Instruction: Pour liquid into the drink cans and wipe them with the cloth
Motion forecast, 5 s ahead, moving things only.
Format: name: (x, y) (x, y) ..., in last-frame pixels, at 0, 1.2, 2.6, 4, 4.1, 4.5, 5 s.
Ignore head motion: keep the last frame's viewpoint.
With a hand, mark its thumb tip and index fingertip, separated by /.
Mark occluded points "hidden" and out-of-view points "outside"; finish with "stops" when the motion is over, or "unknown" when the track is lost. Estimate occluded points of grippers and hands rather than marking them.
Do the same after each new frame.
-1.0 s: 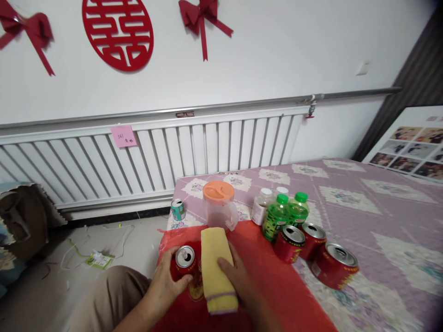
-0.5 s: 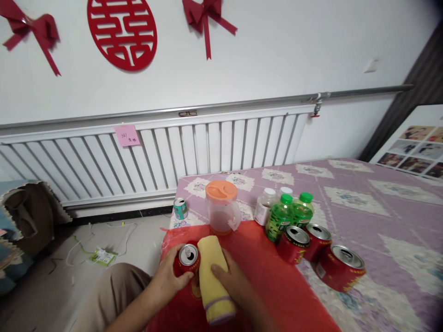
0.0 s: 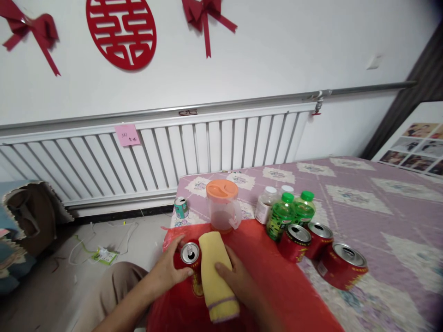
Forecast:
red drink can: (189, 257) (191, 260) (193, 256) stops
folded yellow cloth: (217, 275) (219, 280) (220, 278) (224, 284) (223, 280) (225, 284) (222, 279)
left hand: (188, 269)/(185, 237) (189, 273)/(191, 238) (193, 265)/(196, 237) (191, 270)/(205, 235) (191, 269)/(207, 236) (191, 270)/(204, 233) (196, 265)/(196, 235)
right hand: (213, 261)/(213, 243) (214, 264)/(215, 248) (215, 267)/(214, 246) (219, 272)/(219, 250) (220, 268)/(220, 245) (220, 270)/(220, 250) (221, 270)/(226, 238)

